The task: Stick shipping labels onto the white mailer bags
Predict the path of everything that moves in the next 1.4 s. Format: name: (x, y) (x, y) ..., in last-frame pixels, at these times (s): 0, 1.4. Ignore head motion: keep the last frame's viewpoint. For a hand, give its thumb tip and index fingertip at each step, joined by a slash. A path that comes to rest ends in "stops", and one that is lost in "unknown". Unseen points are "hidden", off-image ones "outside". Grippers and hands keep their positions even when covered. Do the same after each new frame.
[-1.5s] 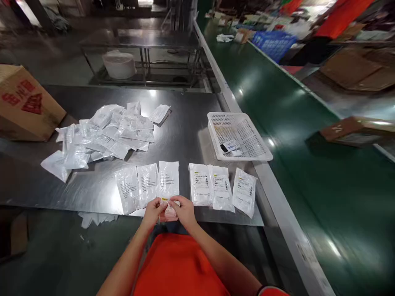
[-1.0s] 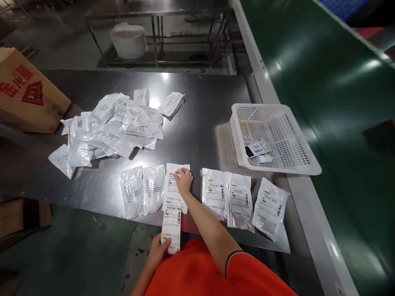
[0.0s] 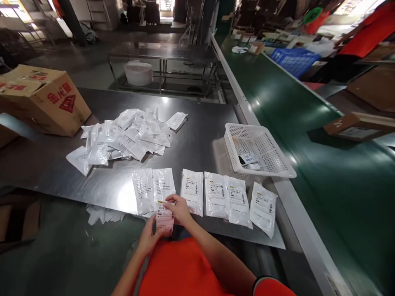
right hand: (163, 204)/(165, 202) (160, 195)/(161, 187)

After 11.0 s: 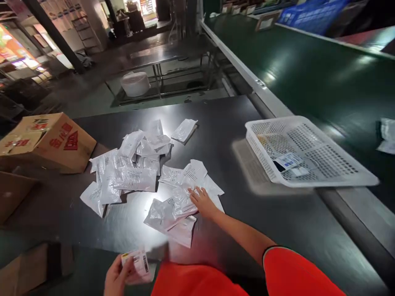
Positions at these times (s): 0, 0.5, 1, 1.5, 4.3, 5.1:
strip of shipping labels: hidden (171, 263) (158, 253) (155, 257) hidden (169, 263)
white mailer bag: (162, 216) (164, 219) (163, 221) (156, 231) (146, 224) (146, 224)
white mailer bag: hidden hidden (179, 235) (180, 242) hidden (171, 225)
white mailer bag: hidden hidden hidden (235, 226) (201, 211) (219, 238)
right hand: (196, 204)/(188, 196) (194, 225)/(196, 211) (242, 223)/(228, 207) (196, 250)/(192, 229) (205, 228)/(199, 216) (203, 257)/(203, 243)

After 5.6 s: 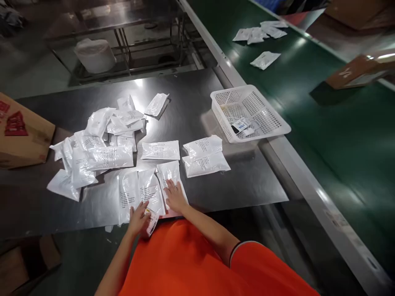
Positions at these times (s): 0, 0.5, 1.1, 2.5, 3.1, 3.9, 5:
strip of shipping labels: (151, 222) (146, 219) (148, 221) (149, 219) (144, 219) (140, 224) (227, 225)
white mailer bag: (206, 164) (206, 165) (203, 185) (195, 183) stops
white mailer bag: (203, 146) (203, 146) (203, 146) (224, 183) (219, 184) stops
white mailer bag: (160, 150) (160, 150) (160, 150) (160, 150) (160, 150) (196, 141) (243, 180)
left hand: (148, 213)/(149, 206) (147, 210)/(143, 207) (147, 212)/(143, 209) (151, 209)/(144, 211) (144, 213)/(140, 213) (136, 221)/(138, 223) (227, 218)/(219, 216)
right hand: (165, 200)/(163, 190) (208, 176)/(203, 168) (190, 191)/(190, 182) (220, 182)/(220, 175) (206, 175)/(208, 165) (207, 139)/(201, 139) (226, 192)/(226, 179)

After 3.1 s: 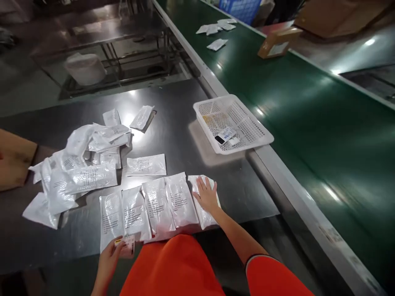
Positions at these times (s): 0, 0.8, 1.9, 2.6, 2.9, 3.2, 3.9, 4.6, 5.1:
strip of shipping labels: (125, 246) (120, 252) (213, 250) (232, 228) (246, 228) (260, 237) (265, 258) (234, 236) (215, 236)
white mailer bag: (146, 166) (172, 160) (230, 193) stops
left hand: (123, 241)/(122, 238) (114, 250)/(119, 251) (211, 243)/(205, 238) (233, 222)/(225, 228) (250, 222)/(240, 225) (261, 236)/(246, 239) (268, 279)/(265, 290) (226, 243)/(227, 239) (194, 227)/(167, 210)
right hand: (193, 189)/(195, 178) (182, 160)/(178, 159) (213, 208)/(213, 192) (237, 219)/(228, 212) (247, 221)/(245, 222) (233, 189)/(233, 190) (223, 195)/(221, 183) (219, 199)/(215, 188) (221, 233)/(209, 233)

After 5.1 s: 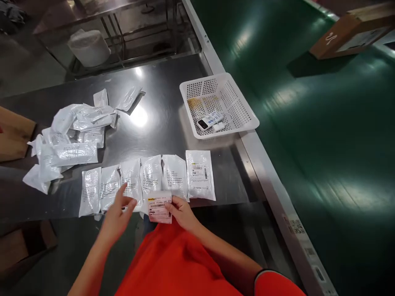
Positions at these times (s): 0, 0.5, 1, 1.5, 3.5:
strip of shipping labels: (160, 207) (168, 214) (174, 211) (181, 218) (151, 209)
left hand: (137, 196)/(125, 182) (167, 209)/(164, 213) (168, 197)/(166, 209) unknown
right hand: (163, 204)/(159, 205) (168, 208)/(168, 208) (169, 201)/(172, 200) (173, 168)/(174, 167) (149, 169)/(149, 170)

